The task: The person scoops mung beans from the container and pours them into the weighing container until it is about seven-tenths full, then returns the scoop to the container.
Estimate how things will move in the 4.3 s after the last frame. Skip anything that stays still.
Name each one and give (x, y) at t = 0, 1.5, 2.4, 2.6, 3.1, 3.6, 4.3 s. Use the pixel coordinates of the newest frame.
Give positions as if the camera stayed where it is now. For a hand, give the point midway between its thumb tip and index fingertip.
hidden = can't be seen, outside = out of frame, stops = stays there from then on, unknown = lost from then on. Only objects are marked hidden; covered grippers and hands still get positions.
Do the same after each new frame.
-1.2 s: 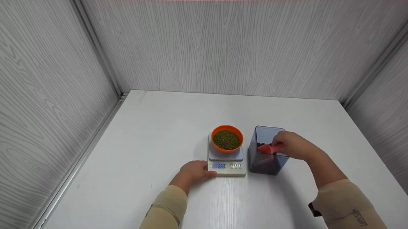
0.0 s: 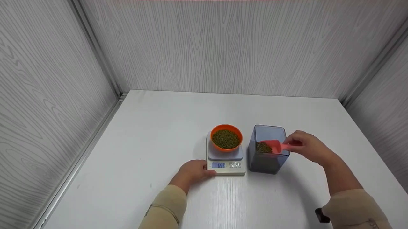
red plastic scoop: (274, 147) (276, 144) (261, 132) (258, 132) (255, 130) (253, 128) (244, 127)
right hand: (281, 144) (287, 145) (272, 131) (268, 130) (265, 128) (261, 127) (251, 125)

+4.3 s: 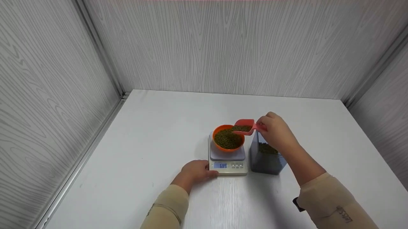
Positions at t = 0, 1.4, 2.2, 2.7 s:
red plastic scoop: (246, 127) (246, 134) (274, 126) (270, 145)
right hand: (254, 125) (254, 130) (285, 123) (277, 138)

